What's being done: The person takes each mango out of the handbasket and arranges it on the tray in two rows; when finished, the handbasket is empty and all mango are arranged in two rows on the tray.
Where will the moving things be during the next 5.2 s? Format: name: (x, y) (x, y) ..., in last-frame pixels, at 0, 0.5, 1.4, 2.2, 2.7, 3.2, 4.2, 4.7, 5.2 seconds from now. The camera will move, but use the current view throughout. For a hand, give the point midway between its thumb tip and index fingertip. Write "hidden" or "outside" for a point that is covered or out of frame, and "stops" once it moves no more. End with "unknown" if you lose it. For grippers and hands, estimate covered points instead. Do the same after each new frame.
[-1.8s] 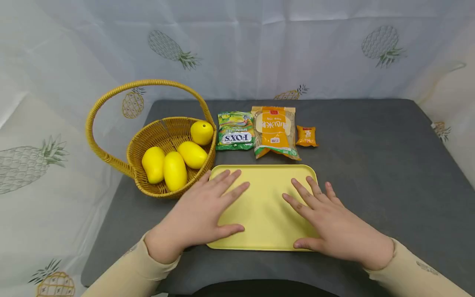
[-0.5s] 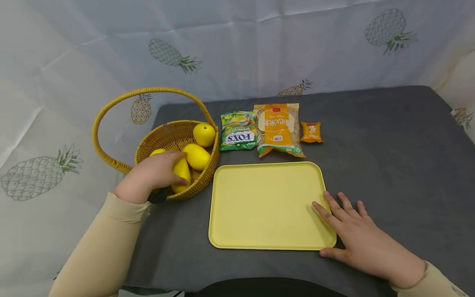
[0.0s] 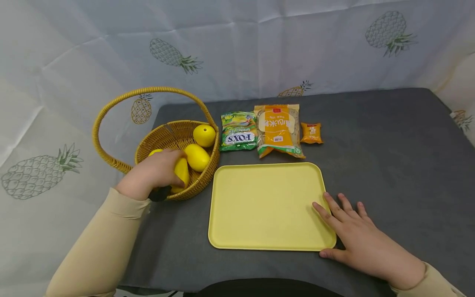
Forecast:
yellow mango: (179, 173) (177, 173) (220, 176) (235, 184) (230, 181) (227, 181) stops
left hand: (184, 172) (182, 165) (226, 173) (241, 172) (237, 172) (231, 168) (198, 147) (199, 155) (196, 152)

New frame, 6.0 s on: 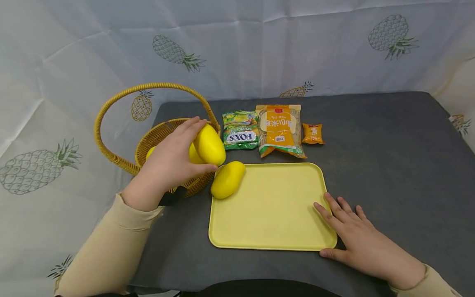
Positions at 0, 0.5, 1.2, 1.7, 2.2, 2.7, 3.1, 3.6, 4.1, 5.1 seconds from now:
yellow mango: (209, 145) (250, 159) (273, 177) (274, 182) (283, 181) (286, 181) stops
left hand: (209, 144) (253, 160) (278, 179) (280, 185) (290, 184) (291, 184) (254, 145) (200, 131) (203, 149) (207, 148)

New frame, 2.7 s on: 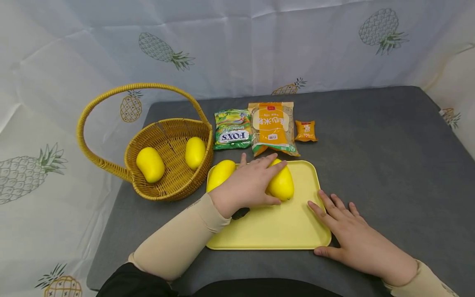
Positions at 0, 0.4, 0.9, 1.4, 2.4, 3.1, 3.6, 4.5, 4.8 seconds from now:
yellow mango: (195, 153) (195, 153) (195, 153) (195, 152) (194, 151) (189, 146) (224, 179) (254, 210) (252, 210)
left hand: (285, 183) (246, 145) (190, 132) (195, 149) (199, 149) (194, 147) (230, 187) (261, 221) (259, 221)

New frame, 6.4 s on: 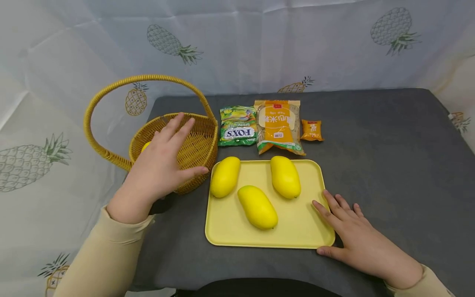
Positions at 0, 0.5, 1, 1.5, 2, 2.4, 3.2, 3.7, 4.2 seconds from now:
yellow mango: (149, 151) (149, 151) (160, 161) (169, 154) (175, 150) (184, 141) (244, 179) (294, 210) (311, 229)
left hand: (197, 145) (169, 134) (168, 142) (175, 151) (180, 150) (189, 145) (253, 190) (303, 224) (323, 245)

